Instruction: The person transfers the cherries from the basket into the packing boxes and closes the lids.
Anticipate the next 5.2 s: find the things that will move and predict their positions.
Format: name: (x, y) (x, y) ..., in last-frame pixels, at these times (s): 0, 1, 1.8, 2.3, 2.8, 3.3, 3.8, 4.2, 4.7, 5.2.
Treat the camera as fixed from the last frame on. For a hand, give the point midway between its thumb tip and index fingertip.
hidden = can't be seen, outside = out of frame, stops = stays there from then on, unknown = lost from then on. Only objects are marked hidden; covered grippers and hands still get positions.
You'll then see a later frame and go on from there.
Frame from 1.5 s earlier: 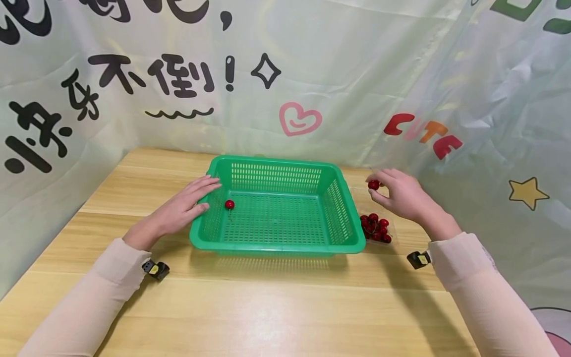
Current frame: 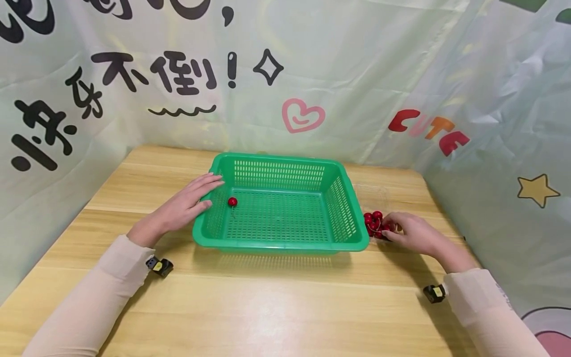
right hand: (390, 232) (372, 196) (323, 176) (293, 169) (272, 167) (252, 168) (238, 183) (233, 193) (235, 199) (236, 202)

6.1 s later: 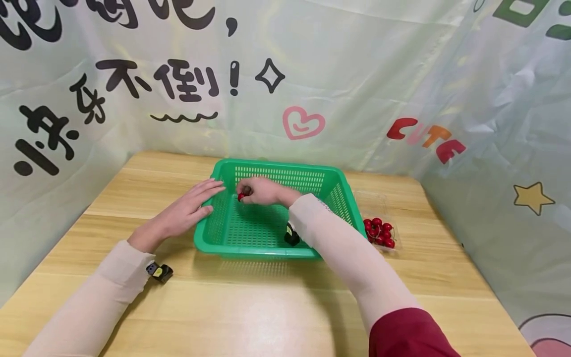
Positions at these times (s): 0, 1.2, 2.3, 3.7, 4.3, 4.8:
red cherry: (242, 196) (288, 171) (335, 176) hidden hidden hidden
right hand: (243, 198) (289, 175) (338, 179) (379, 226) (369, 210) (359, 202)

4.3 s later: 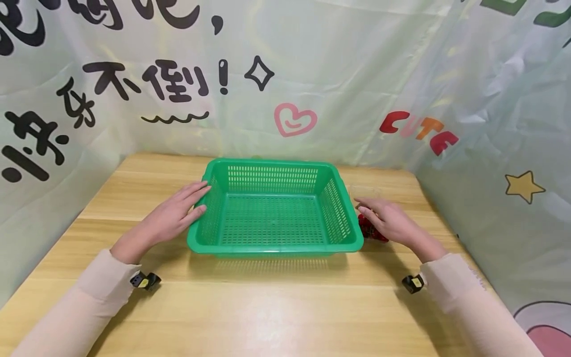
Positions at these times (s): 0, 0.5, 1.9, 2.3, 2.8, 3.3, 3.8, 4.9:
green plastic basket: (275, 209) (272, 203) (266, 183) stops
clear plastic clamshell box of cherries: (372, 228) (372, 228) (372, 228) (372, 228) (372, 228) (374, 231) (371, 244) (364, 253)
left hand: (211, 197) (210, 190) (235, 178) (281, 204) (294, 218) (313, 227) (336, 249) (347, 253)
right hand: (362, 205) (352, 198) (365, 181) (389, 193) (396, 207) (394, 214) (393, 227) (386, 205)

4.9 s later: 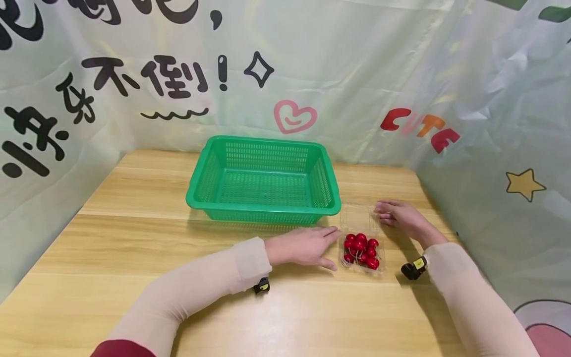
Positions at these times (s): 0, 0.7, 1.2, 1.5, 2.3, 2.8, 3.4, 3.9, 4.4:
right hand: (386, 203) (389, 197) (392, 205) (387, 215) (364, 249) (359, 254) stops

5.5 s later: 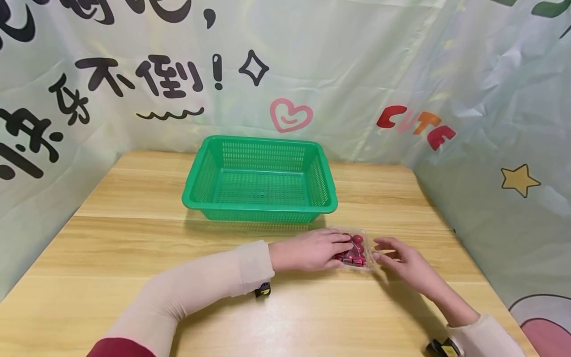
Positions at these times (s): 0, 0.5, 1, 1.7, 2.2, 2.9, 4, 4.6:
right hand: (379, 249) (377, 266) (374, 267) (374, 270) (372, 269) (374, 274) (379, 264) (382, 235)

